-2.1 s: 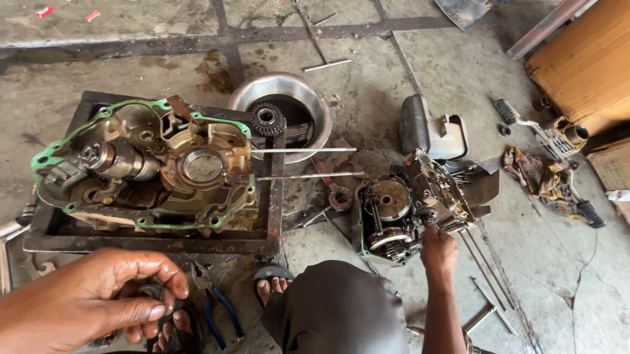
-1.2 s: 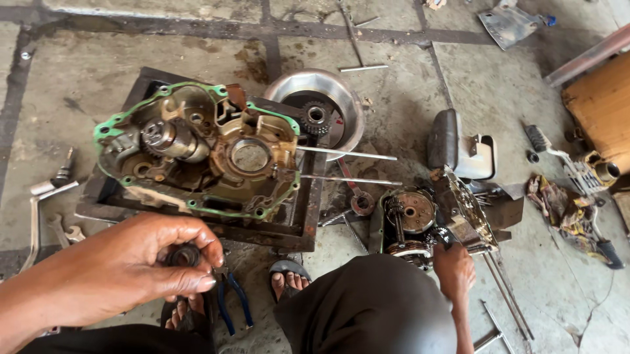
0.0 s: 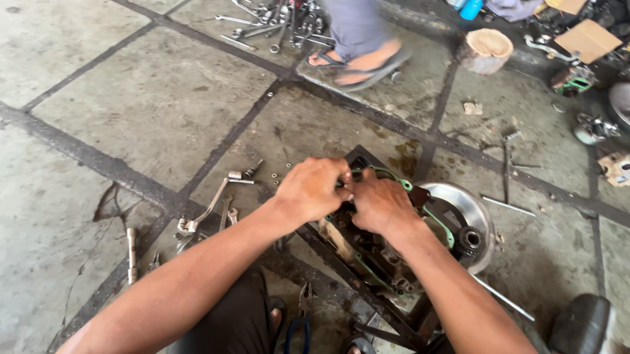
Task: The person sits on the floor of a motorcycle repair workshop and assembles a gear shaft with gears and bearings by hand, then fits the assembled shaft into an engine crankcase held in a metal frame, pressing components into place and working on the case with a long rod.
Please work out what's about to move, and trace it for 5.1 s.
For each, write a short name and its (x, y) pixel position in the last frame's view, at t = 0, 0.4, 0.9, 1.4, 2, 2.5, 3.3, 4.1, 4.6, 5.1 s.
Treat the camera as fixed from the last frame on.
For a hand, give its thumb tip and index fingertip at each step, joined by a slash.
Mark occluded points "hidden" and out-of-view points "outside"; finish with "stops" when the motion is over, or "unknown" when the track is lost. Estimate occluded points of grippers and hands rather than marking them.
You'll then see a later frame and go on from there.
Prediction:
gear shift drum with forks: (354, 202) (384, 179) (629, 171) hidden (446, 121) (436, 164) (460, 181) (389, 254) (412, 243) (585, 117)
left hand: (346, 195)/(344, 185) (354, 205)/(340, 190) (589, 283)/(513, 201) unknown
right hand: (367, 219)/(352, 195) (378, 192)/(381, 179) (611, 258)/outside unknown

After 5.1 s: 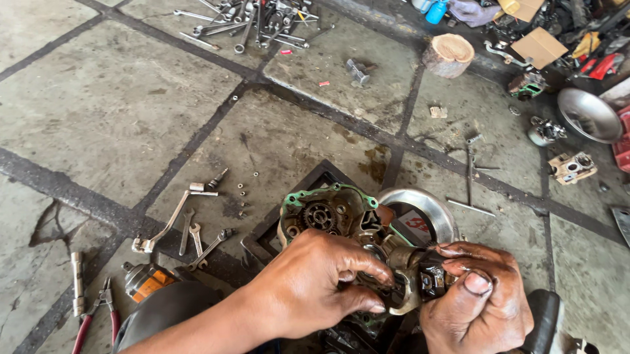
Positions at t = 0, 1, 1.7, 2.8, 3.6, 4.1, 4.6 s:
gear shift drum with forks: (408, 275) (466, 319) (422, 302) (422, 254) (560, 302) outside outside
left hand: (378, 311)/(388, 282) outside/(445, 300) outside/(474, 328) (409, 249)/(396, 240) (347, 252)/(353, 254) (413, 271)/(414, 260) (433, 252)/(432, 240)
right hand: (475, 272)/(452, 269) (460, 260)/(445, 256) (438, 290)/(403, 263) (430, 268)/(434, 236) (571, 330)/(587, 286) outside outside

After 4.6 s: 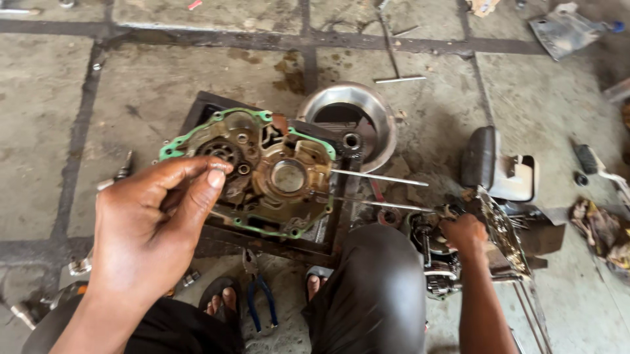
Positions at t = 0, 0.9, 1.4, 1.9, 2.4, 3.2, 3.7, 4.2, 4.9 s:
large steel gear: (219, 153) hidden hidden hidden (297, 105) (330, 90) (301, 105) (348, 87) (403, 26)
left hand: (215, 181)/(216, 166) (267, 133)/(253, 115) (257, 121)/(246, 101) (268, 130)/(258, 112) (279, 135)/(273, 123) (293, 130)/(296, 132) (265, 142)/(264, 147) (292, 119)/(282, 123) (310, 73)/(309, 75)
right hand: (441, 222)/(454, 233) (311, 152)/(292, 131) (296, 145)/(275, 134) (292, 148)/(279, 135) (326, 113)/(316, 103) (348, 89)/(342, 87) (312, 113)/(309, 113) (354, 87)/(359, 100) (424, 46)/(430, 35)

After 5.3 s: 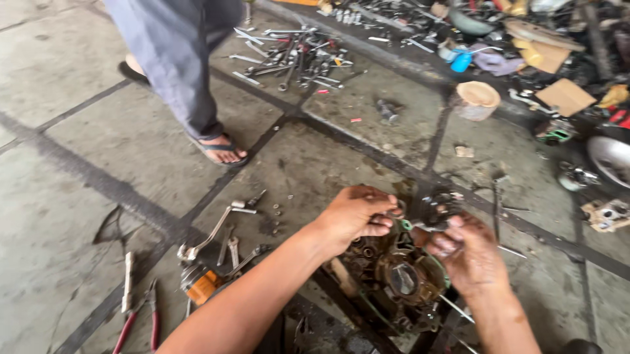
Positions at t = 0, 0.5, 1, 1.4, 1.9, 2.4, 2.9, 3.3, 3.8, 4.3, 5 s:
large steel gear: (441, 208) (427, 216) (389, 229) (361, 243) (368, 249) stops
left hand: (392, 201)/(395, 204) (392, 203)/(389, 209) (379, 216)/(380, 214) (377, 212)/(377, 211) (384, 213)/(390, 211) (394, 214)/(392, 214) (386, 208)/(386, 210) (381, 212)/(386, 214) (381, 217)/(390, 212) (381, 186)/(391, 212) (380, 187)/(394, 209)
right hand: (454, 224)/(451, 221) (435, 230)/(429, 216) (387, 242)/(389, 231) (367, 253)/(378, 244) (410, 222)/(405, 220) (415, 222)/(410, 220) (414, 223)/(410, 223) (416, 223)/(414, 221) (412, 227)/(416, 219) (413, 229)/(418, 220) (416, 223)/(418, 216)

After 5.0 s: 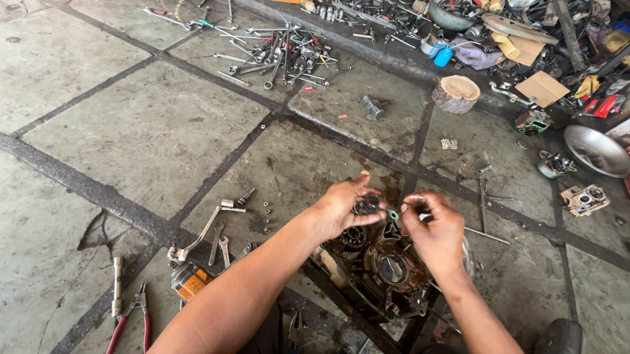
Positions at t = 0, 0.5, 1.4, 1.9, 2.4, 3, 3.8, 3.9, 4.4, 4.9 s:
small dark pinion gear: (366, 205) (359, 195) (365, 203) hidden hidden (374, 214) (332, 246) (326, 243) hidden hidden
large steel gear: (353, 237) (373, 223) (408, 200) (390, 204) (400, 205) (397, 226) outside outside outside outside
left hand: (363, 172)/(378, 194) (359, 166)/(372, 186) (376, 182)/(380, 190) (381, 203)/(380, 202) (390, 206)/(387, 202) (388, 188)/(390, 203) (349, 244)/(348, 245) (340, 243)/(343, 241) (336, 273)/(332, 266) (343, 262)/(339, 257)
right hand: (401, 207)/(402, 200) (361, 254)/(358, 224) (428, 202)/(414, 201) (406, 209)/(399, 205) (409, 209)/(405, 203) (408, 206)/(388, 209) outside outside outside outside

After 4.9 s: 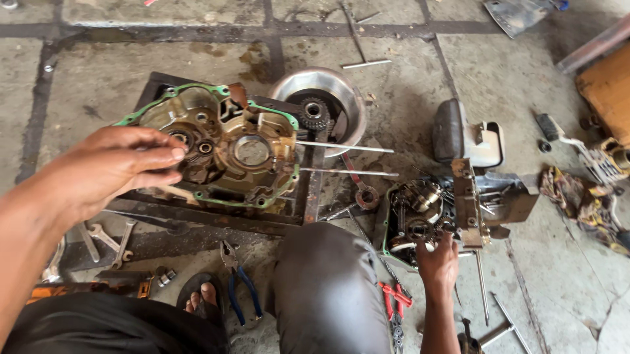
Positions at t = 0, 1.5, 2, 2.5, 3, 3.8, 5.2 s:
thin steel washer: hidden (239, 122) (257, 116) (263, 117) hidden hidden hidden
thin dark steel washer: hidden (256, 112) (284, 107) (274, 112) hidden hidden hidden
left hand: (177, 155)/(180, 153) (235, 125)/(241, 117) (250, 115)/(258, 106) (262, 115)/(262, 102) (279, 125)/(281, 89) (221, 80)/(210, 42) (175, 141)/(186, 126)
right hand: (421, 241)/(441, 233) (265, 122)/(266, 116) (293, 108)/(293, 100) (285, 108)/(279, 101) (294, 75)/(269, 96) outside (427, 236)/(424, 232)

